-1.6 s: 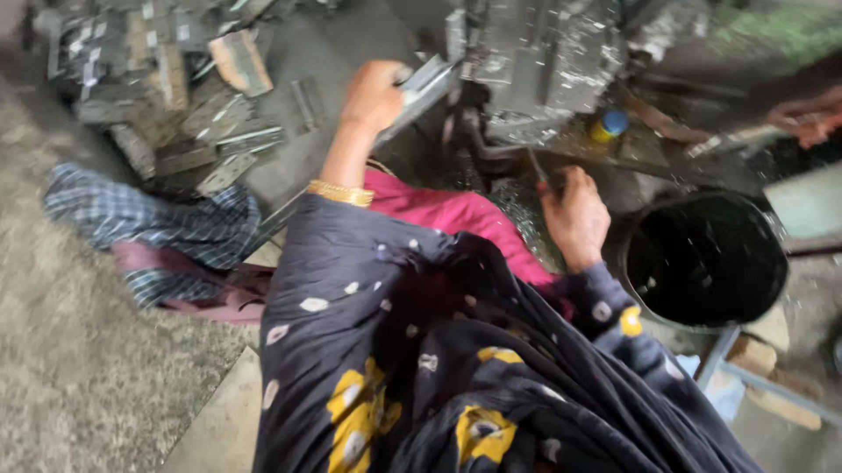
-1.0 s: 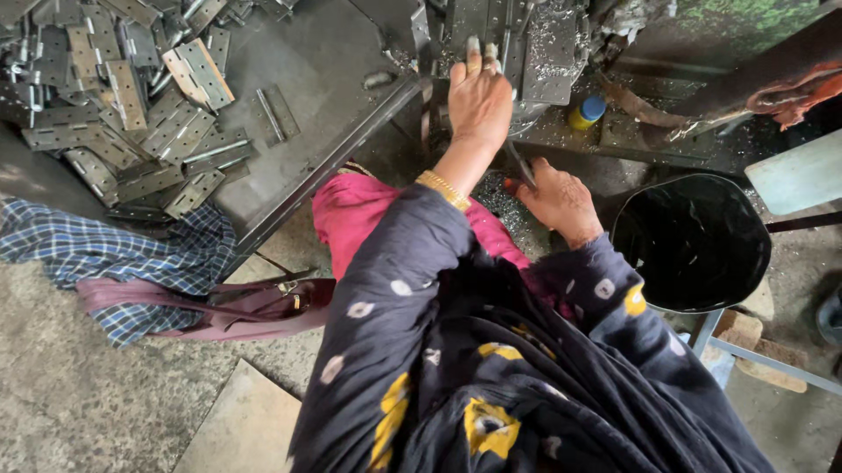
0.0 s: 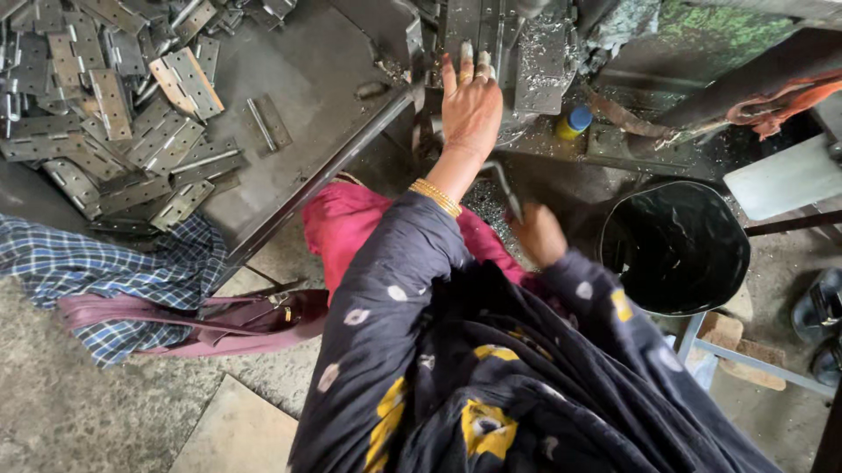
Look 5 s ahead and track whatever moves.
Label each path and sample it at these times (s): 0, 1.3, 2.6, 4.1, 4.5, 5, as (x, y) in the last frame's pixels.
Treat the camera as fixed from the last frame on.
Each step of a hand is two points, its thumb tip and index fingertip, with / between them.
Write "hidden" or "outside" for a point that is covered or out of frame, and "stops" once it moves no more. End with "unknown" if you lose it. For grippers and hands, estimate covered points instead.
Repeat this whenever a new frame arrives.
bent metal lever handle: (509, 197) (527, 175) (518, 200) (495, 200) (495, 200) (512, 179)
steel hinge: (484, 53) (507, 94) (492, 69) hidden hidden hidden
dark steel hinge: (264, 125) (264, 125) (264, 125) (264, 125) (280, 121) (481, 82)
left hand: (490, 89)/(485, 73) (485, 122)/(494, 108) (507, 108)/(496, 81) (378, 108)/(369, 97) (288, 134)/(263, 122) (476, 91)/(467, 79)
right hand: (511, 207)/(516, 208) (539, 172)/(560, 148) (516, 221)/(533, 220) (535, 195)/(551, 172) (522, 176)/(541, 159) (523, 189)/(544, 171)

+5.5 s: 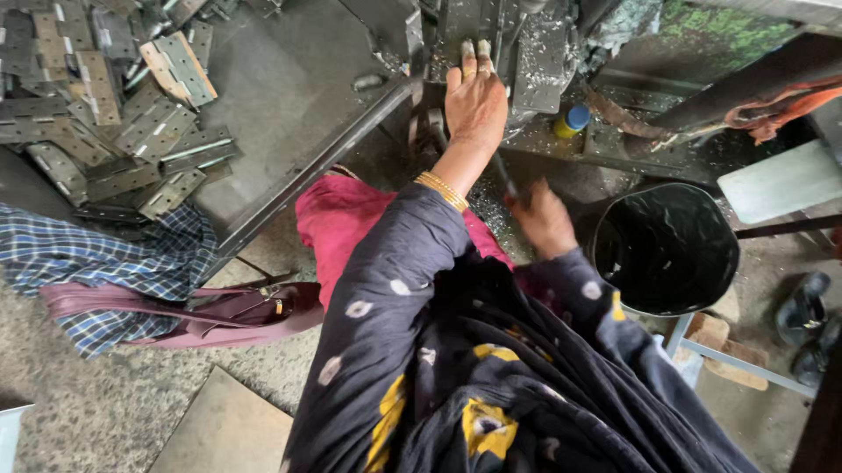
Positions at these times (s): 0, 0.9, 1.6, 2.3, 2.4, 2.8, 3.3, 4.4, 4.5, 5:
bent metal lever handle: (505, 177) (505, 201) (499, 182) (512, 173) (512, 173) (508, 159) (508, 198) (505, 199) (511, 184) (526, 189)
dark steel hinge: (489, 55) (487, 53) (480, 37) (526, 53) (516, 56) (494, 79) (493, 64) (493, 25) hidden hidden
shiny steel hinge: (179, 70) (179, 70) (179, 70) (179, 70) (179, 70) (179, 70) (179, 70) (179, 70) (179, 70) (178, 88)
left hand: (491, 88)/(483, 69) (492, 82)/(486, 55) (483, 72)/(482, 53) (508, 83)/(524, 58) (510, 75)/(508, 69) (493, 115)/(486, 102) (500, 102)/(492, 71) (495, 54)/(486, 28) (493, 45)/(493, 14) (215, 111)/(173, 98)
right hand: (507, 201)/(523, 191) (507, 202)/(523, 205) (499, 214)/(515, 215) (526, 164)/(550, 141) (527, 169)/(545, 145) (518, 170)/(539, 151) (507, 219)/(521, 224) (508, 213)/(523, 209) (511, 220)/(525, 209) (525, 172)/(540, 165)

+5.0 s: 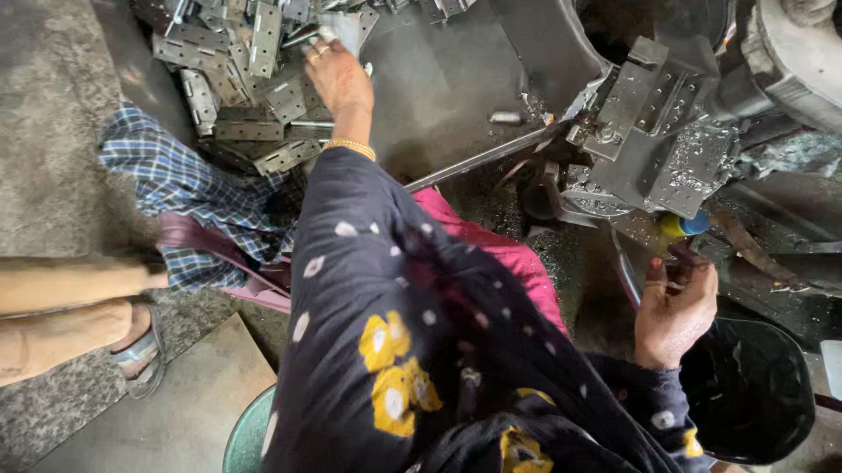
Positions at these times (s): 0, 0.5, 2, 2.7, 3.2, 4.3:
bent metal lever handle: (625, 265) (625, 265) (605, 254) (598, 254) (613, 251) (610, 246)
shiny steel hinge: (345, 29) (534, 116) (690, 136) (698, 123) (717, 106) (709, 175)
left hand: (359, 61)/(330, 34) (493, 98)/(501, 92) (633, 151)/(636, 133) (645, 141)/(651, 118) (659, 126)/(667, 104) (642, 177)/(644, 155)
right hand: (653, 253)/(673, 253) (670, 259)/(689, 256) (594, 281)/(596, 281) (591, 277)/(601, 278) (594, 278)/(622, 266) (593, 268)/(619, 269)

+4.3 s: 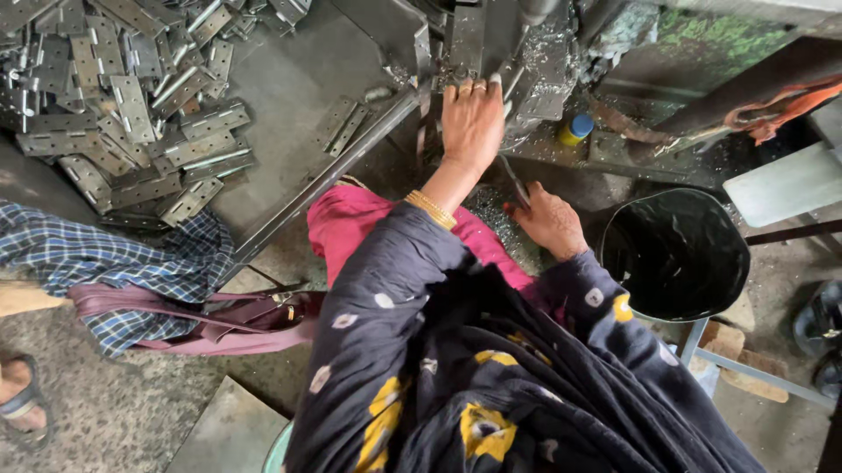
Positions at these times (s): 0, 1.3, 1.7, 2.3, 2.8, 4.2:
bent metal lever handle: (514, 183) (518, 192) (517, 189) (514, 200) (511, 192) (526, 186)
shiny steel hinge: (497, 84) (500, 67) (496, 51) (497, 49) hidden hidden
left hand: (502, 112)/(496, 93) (501, 104)/(499, 84) (503, 86)/(498, 69) (500, 90)/(496, 57) (489, 67)/(487, 33) (338, 134)/(316, 117)
right hand: (508, 208)/(533, 199) (518, 216)/(527, 220) (521, 221)/(522, 219) (515, 213)/(530, 220) (510, 229)/(525, 225) (535, 208)/(552, 188)

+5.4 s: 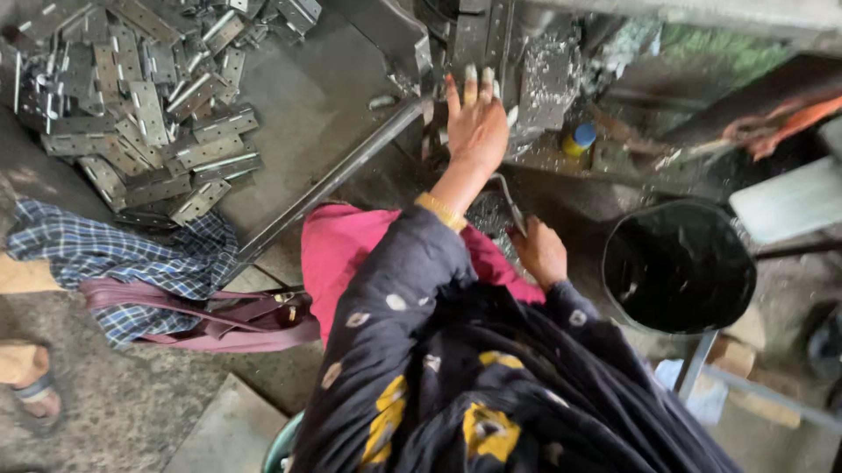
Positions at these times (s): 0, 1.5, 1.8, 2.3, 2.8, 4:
dull steel hinge: (495, 84) (493, 71) (493, 68) (490, 57) (516, 80) (500, 91)
left hand: (507, 113)/(490, 86) (487, 109)/(486, 103) (493, 102)/(493, 81) (495, 91)/(496, 67) (515, 108)/(515, 89) (497, 120)/(490, 99)
right hand: (508, 238)/(526, 238) (513, 225)/(520, 232) (508, 230)/(521, 238) (506, 235)/(527, 228) (523, 202)/(542, 194) (512, 219)/(527, 226)

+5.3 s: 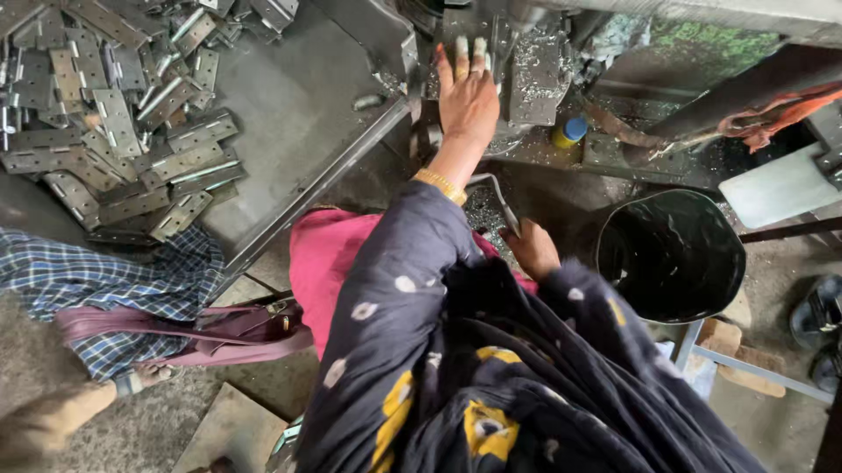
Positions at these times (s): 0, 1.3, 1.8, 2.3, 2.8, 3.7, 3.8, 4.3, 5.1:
bent metal lever handle: (505, 209) (518, 198) (518, 198) (518, 198) (514, 188) (507, 184) (505, 214) (509, 211) (531, 209)
bright silver hinge: hidden hidden outside (309, 134) (276, 157) stops
grey steel hinge: hidden hidden hidden hidden (476, 83) (485, 67) (485, 74) (487, 71) (507, 123)
left hand: (492, 78)/(485, 50) (284, 122)/(287, 124) (295, 34)/(295, 14) (292, 128)/(295, 117) (482, 118)/(473, 90) (490, 108)/(483, 80) (490, 104)/(484, 74) (484, 104)/(485, 78) (489, 153)/(486, 137)
right hand: (509, 214)/(521, 216) (526, 185)/(544, 178) (535, 192)/(558, 182) (535, 203)/(558, 192) (514, 212)/(536, 186) (506, 218)/(527, 225) (502, 221)/(523, 226) (504, 227)/(523, 233) (544, 195)/(556, 185)

